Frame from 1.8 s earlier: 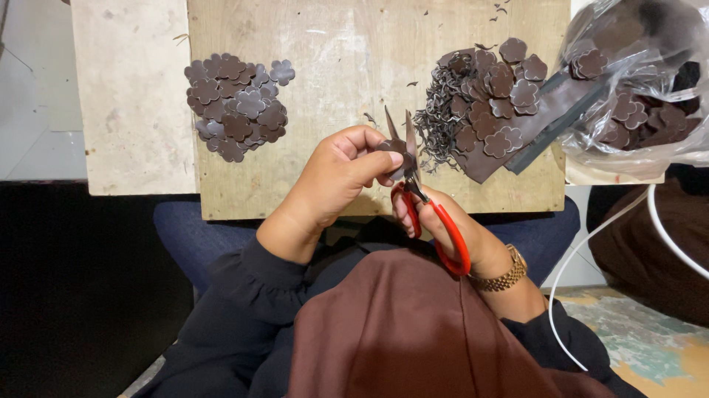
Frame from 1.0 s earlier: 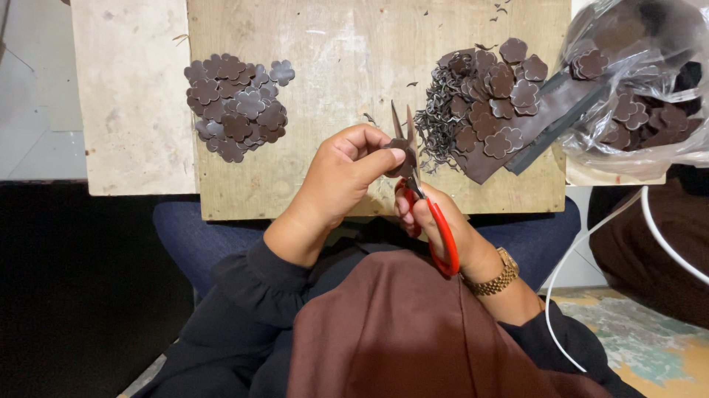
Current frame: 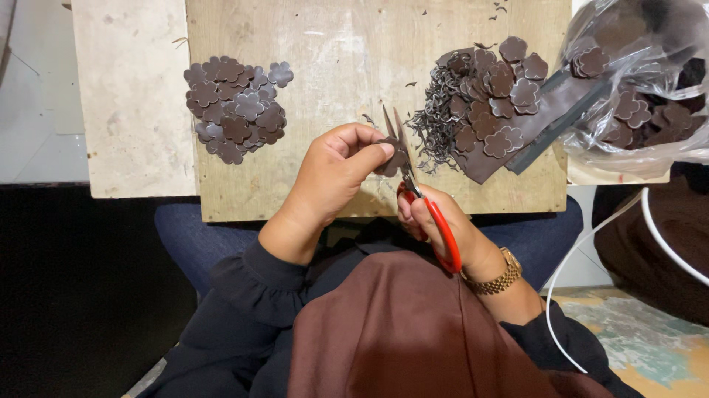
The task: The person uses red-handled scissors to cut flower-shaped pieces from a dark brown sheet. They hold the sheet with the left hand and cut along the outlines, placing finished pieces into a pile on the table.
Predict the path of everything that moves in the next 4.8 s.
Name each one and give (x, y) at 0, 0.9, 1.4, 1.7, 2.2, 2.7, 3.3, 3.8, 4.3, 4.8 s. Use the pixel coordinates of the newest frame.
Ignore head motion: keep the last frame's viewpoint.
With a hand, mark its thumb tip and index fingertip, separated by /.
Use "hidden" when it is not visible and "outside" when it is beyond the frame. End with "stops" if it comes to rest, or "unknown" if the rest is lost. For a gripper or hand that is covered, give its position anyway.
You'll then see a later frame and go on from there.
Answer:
dark brown flower-shaped piece: (389, 156) (380, 150) (376, 146) (380, 148) (383, 147) (383, 146) (383, 147) (376, 148) stops
left hand: (386, 149)/(388, 146) (386, 147)/(388, 143) (384, 147)/(383, 128) (388, 151)/(376, 130) (389, 149)/(376, 131) (389, 150)/(376, 132) (388, 148)/(375, 132) (382, 150)/(370, 130) stops
right hand: (416, 201)/(406, 219) (413, 197)/(409, 219) (407, 210)/(392, 216) (407, 212)/(394, 217) (412, 204)/(397, 217) (414, 204)/(398, 218) (418, 201)/(401, 219) (416, 209)/(407, 224) stops

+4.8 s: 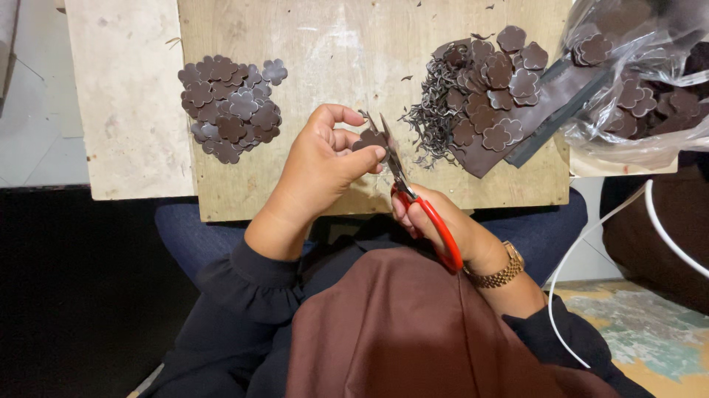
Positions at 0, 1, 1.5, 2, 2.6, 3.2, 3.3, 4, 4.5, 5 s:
dark brown flower-shaped piece: (370, 145) (373, 144) (374, 142) (374, 142) (382, 148) (382, 147) (382, 146) (382, 151) (386, 148) (382, 144)
left hand: (378, 150)/(361, 122) (377, 151)/(362, 123) (378, 149)/(361, 124) (378, 147)/(363, 127) (384, 151)/(378, 147) (384, 148)/(379, 141) (384, 146)/(381, 141) (383, 150)/(382, 147) (388, 147)/(384, 150) (382, 147)/(381, 144)

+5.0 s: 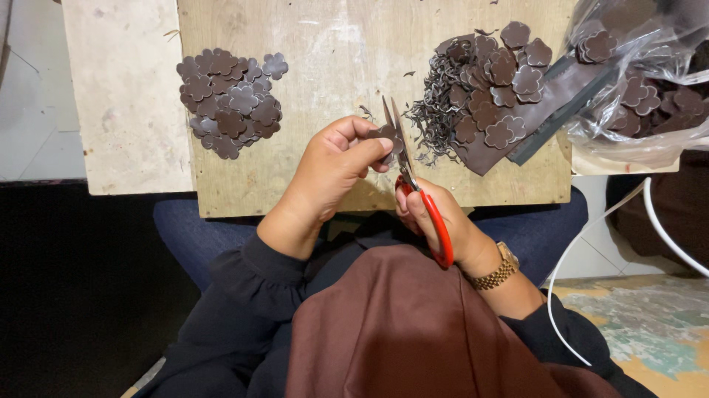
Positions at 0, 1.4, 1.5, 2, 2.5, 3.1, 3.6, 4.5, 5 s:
dark brown flower-shaped piece: (384, 140) (370, 140) (369, 141) (370, 142) (371, 138) (369, 141) (369, 139) (376, 135) (376, 141)
left hand: (385, 143)/(383, 141) (376, 140)/(378, 146) (375, 141)/(377, 147) (375, 140)/(376, 150) (378, 144)/(379, 145) (378, 145)/(377, 149) (378, 145)/(379, 148) (384, 141)/(381, 140) (384, 152)/(368, 125)
right hand: (412, 195)/(403, 211) (410, 205)/(396, 211) (409, 205)/(396, 212) (404, 203)/(397, 210) (403, 198)/(398, 210) (402, 203)/(392, 210) (404, 199)/(399, 215) (411, 199)/(401, 209) (412, 211)/(394, 209)

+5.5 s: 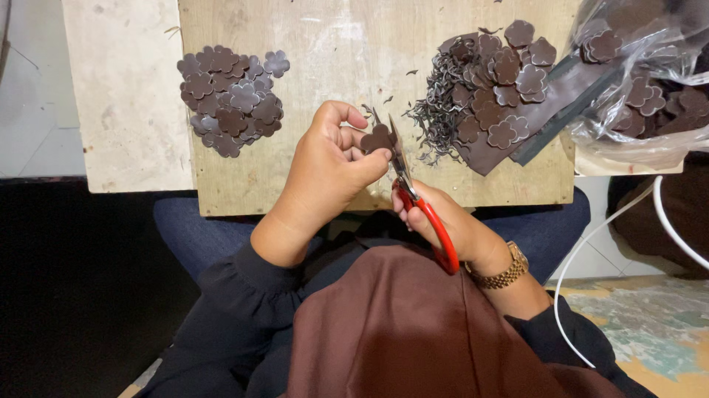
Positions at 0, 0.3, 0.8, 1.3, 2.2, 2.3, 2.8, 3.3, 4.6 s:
red-handled scissors: (407, 188) (408, 190) (409, 189) (407, 189) (411, 191) (410, 191) (412, 190) (416, 185) (451, 152)
dark brown flower-shaped piece: (378, 142) (377, 141) (378, 140) (380, 143) (384, 152) (383, 152) (393, 150) (399, 151) (375, 127)
left hand: (385, 154)/(364, 126) (384, 153)/(362, 125) (382, 150)/(362, 126) (384, 154)/(363, 126) (389, 155)/(382, 149) (388, 155)/(379, 149) (393, 152)/(389, 153) (398, 153)/(393, 152) (375, 141)/(381, 119)
right hand: (408, 212)/(396, 210) (417, 213)/(401, 215) (417, 212)/(404, 218) (414, 213)/(399, 216) (426, 216)/(389, 204) (420, 216)/(394, 212) (422, 221)/(388, 205) (421, 200)/(391, 198) (454, 164)/(434, 179)

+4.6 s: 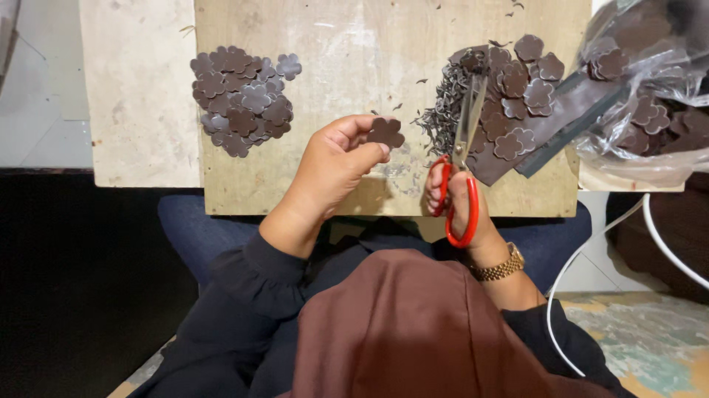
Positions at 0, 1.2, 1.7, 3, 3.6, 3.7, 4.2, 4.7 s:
red-handled scissors: (459, 161) (484, 155) (491, 160) (540, 170) (511, 127) (515, 133) (517, 146) (449, 161)
dark brown flower-shaped piece: hidden hidden hidden (487, 138) (411, 154) (409, 165) (417, 163) (397, 119)
left hand: (385, 147)/(391, 126) (342, 107)/(314, 60) (414, 151)/(363, 86) (461, 149)/(461, 156) (392, 153)/(391, 136) (391, 156)/(396, 142) (407, 150)/(411, 150) (384, 126)/(384, 97)
right hand: (461, 173)/(440, 187) (474, 160)/(453, 174) (480, 163)/(460, 176) (513, 178)/(493, 185) (457, 143)/(448, 152) (442, 150)/(441, 162) (439, 166)/(452, 163) (417, 157)/(437, 154)

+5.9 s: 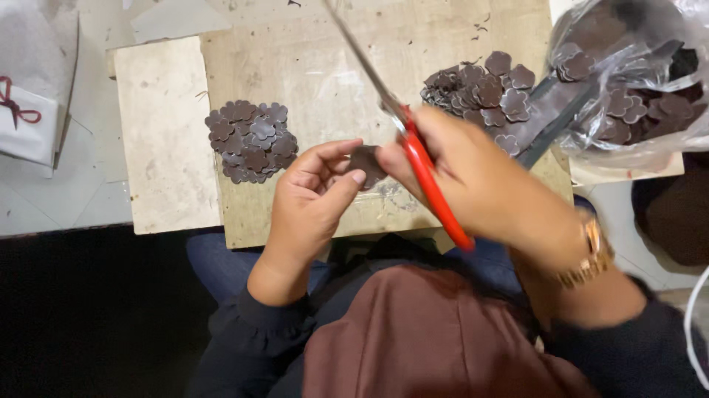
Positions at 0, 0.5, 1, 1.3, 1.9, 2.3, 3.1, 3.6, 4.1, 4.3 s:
red-handled scissors: (403, 122) (482, 140) (433, 188) (406, 209) (402, 209) stops
dark brown flower-shaped piece: (367, 165) (394, 188) (368, 168) (363, 169) (368, 172) (369, 169) (366, 168) stops
left hand: (358, 174)/(357, 145) (365, 190)/(368, 150) (365, 173)/(363, 161) (365, 168)/(358, 163) (367, 170)/(362, 171) (370, 165)/(366, 165) (366, 166)/(363, 166) (367, 165)/(363, 167) (364, 162)/(359, 164) (361, 163)/(358, 162)
right hand: (385, 160)/(409, 157) (417, 183)/(434, 171) (396, 214)/(410, 188) (391, 236)/(386, 227) (398, 228)/(386, 228) (401, 223)/(386, 228) (403, 223)/(392, 232) (400, 218)/(395, 233) stops

